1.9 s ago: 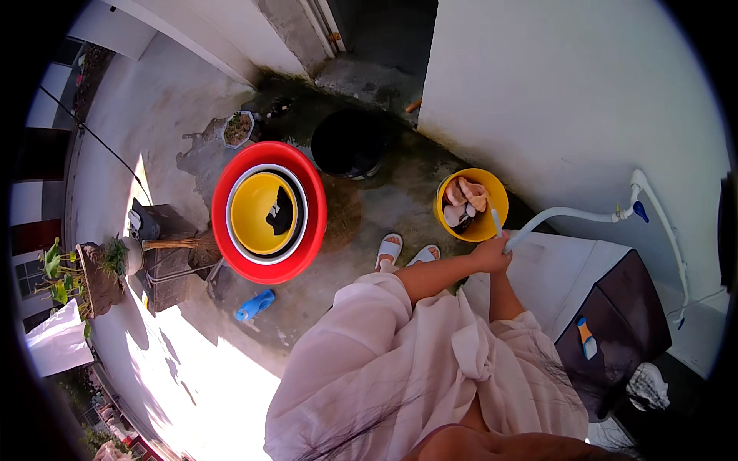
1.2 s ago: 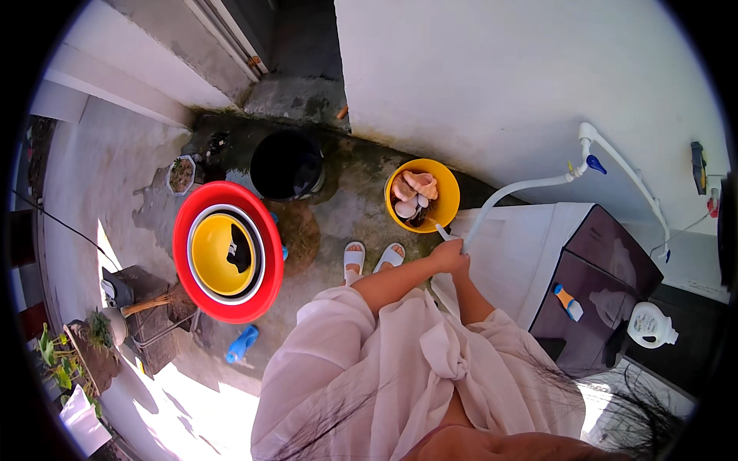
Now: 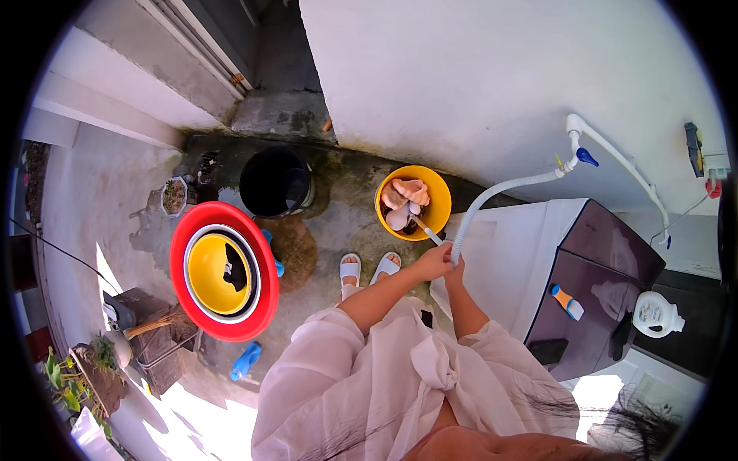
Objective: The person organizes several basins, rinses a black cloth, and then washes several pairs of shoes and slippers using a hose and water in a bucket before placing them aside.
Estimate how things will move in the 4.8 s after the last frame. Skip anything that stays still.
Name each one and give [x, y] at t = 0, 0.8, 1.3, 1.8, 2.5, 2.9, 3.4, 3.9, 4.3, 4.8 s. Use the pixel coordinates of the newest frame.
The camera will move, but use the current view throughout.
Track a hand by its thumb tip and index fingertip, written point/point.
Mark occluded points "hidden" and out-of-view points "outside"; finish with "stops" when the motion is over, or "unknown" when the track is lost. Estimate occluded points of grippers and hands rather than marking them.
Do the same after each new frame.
white corrugated hose: [490, 192] [506, 247] [502, 236] [508, 216] [517, 231] [517, 231] [503, 204] [503, 232] [512, 237] [503, 238]
pair of pink slippers: [405, 192] [409, 188] [415, 182] [412, 199] [414, 212] [414, 211] [411, 202] [399, 209] [413, 197] [370, 164]
left hand: [451, 262]/[452, 254] [395, 209]/[401, 203] [398, 213]/[402, 202] [400, 218]/[402, 213] [408, 228]/[397, 228] [416, 212]/[405, 206] [404, 203]/[408, 202] [404, 213]/[405, 212] [405, 204]/[405, 198] [365, 168]/[363, 159]
right hand: [440, 251]/[442, 246] [456, 243]/[454, 241] [438, 253]/[441, 247] [440, 220]/[437, 221] [420, 230]/[425, 231] [420, 231]/[427, 231] [448, 229]/[450, 230] [458, 258]/[459, 258] [477, 267]/[476, 267] [451, 258]/[451, 260]

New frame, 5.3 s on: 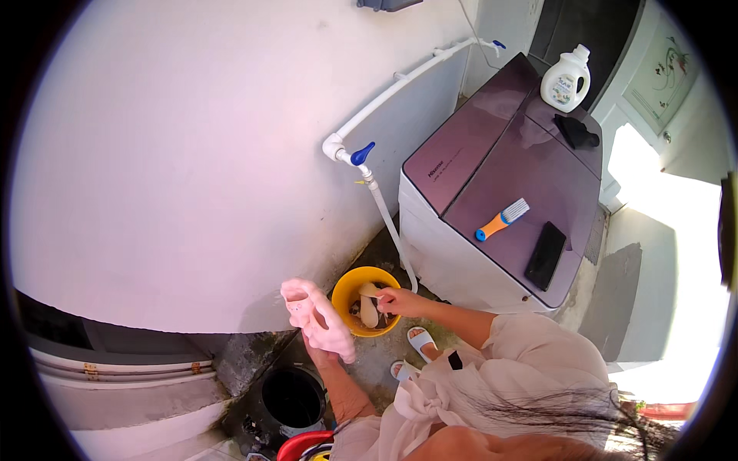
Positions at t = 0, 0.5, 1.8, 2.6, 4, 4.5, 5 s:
pair of pink slippers: [316, 317] [332, 260] [526, 155] [526, 155] hidden hidden hidden
left hand: [310, 318]/[312, 308] [337, 261]/[323, 248] [444, 182]/[441, 173] [365, 374]/[364, 375] [368, 332]/[356, 334] [359, 322]/[356, 322] [369, 334]/[367, 331]
right hand: [379, 308]/[375, 295] [385, 285]/[384, 242] [476, 86]/[470, 79] [359, 153]/[367, 143] [376, 309]/[379, 304] [379, 304]/[380, 301] [372, 316]/[367, 308]

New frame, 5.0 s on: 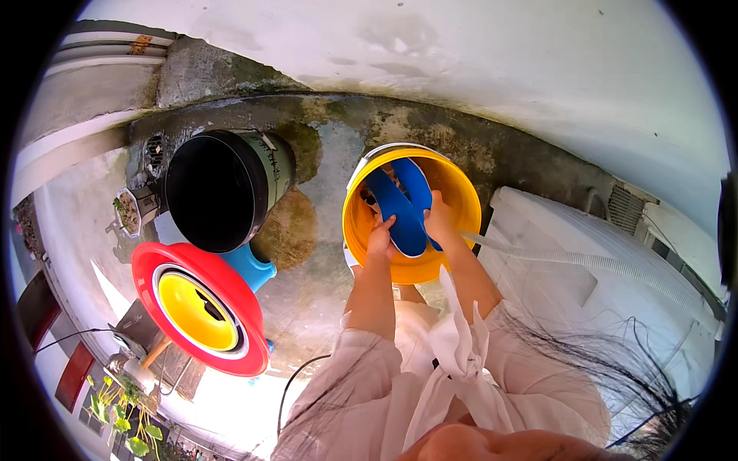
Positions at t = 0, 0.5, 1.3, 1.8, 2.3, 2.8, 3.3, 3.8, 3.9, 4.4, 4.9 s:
pair of blue and white insoles: [404, 205] [405, 248] [319, 271] [337, 252] [362, 269] [431, 289] [292, 346] [298, 329] [299, 327] [300, 318] [300, 316]
gray and white sneaker: hidden hidden [411, 222] [440, 248] [434, 263] [457, 255] [334, 298] [312, 290] [315, 288] stops
gray and white sneaker: hidden hidden [385, 202] [385, 202] [385, 202] [385, 202] [396, 207] [416, 224] [417, 221] [417, 198] [420, 193]
left hand: [394, 215]/[395, 205] [390, 238]/[398, 230] [323, 288]/[321, 277] [342, 276]/[345, 257] [344, 269]/[350, 253] [436, 276]/[444, 266] [294, 318]/[316, 318] [288, 313]/[305, 316] [293, 310]/[309, 316] [298, 301]/[307, 298] [295, 301]/[310, 301]
right hand: [428, 211]/[433, 191] [452, 245]/[441, 243] [416, 202]/[426, 191] [467, 243]/[452, 244] [461, 271]/[449, 270] [463, 295]/[486, 256] [410, 246]/[420, 210] [405, 221]/[412, 207] [385, 206]/[393, 191] [423, 194]/[431, 203] [416, 189]/[412, 198]

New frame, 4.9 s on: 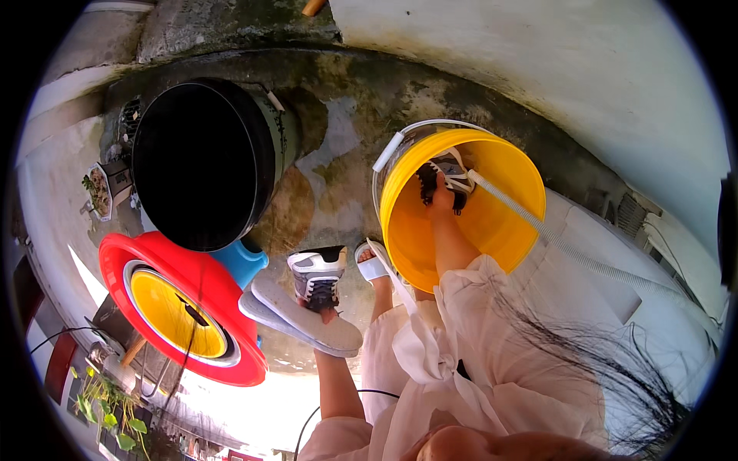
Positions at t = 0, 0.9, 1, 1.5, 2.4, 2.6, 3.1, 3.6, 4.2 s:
pair of blue and white insoles: [301, 316] [310, 303] [311, 308] [349, 309] outside outside outside outside outside
gray and white sneaker: [317, 277] [333, 257] [334, 260] [458, 319] [572, 422] [593, 442] outside outside [243, 458]
gray and white sneaker: [445, 179] [451, 181] [450, 186] [608, 316] [656, 365] [669, 348] [600, 355] [297, 398] [257, 456]
left hand: [295, 297]/[314, 299] [305, 290]/[330, 291] [307, 289]/[333, 291] [393, 308]/[438, 328] [507, 445]/[543, 451] outside outside outside outside/[273, 455]
right hand: [445, 174]/[436, 183] [471, 199]/[469, 191] [479, 205]/[475, 194] [625, 345]/[619, 313] [659, 417]/[666, 415] [665, 407]/[670, 412] [599, 427]/[589, 435] outside/[315, 449] outside

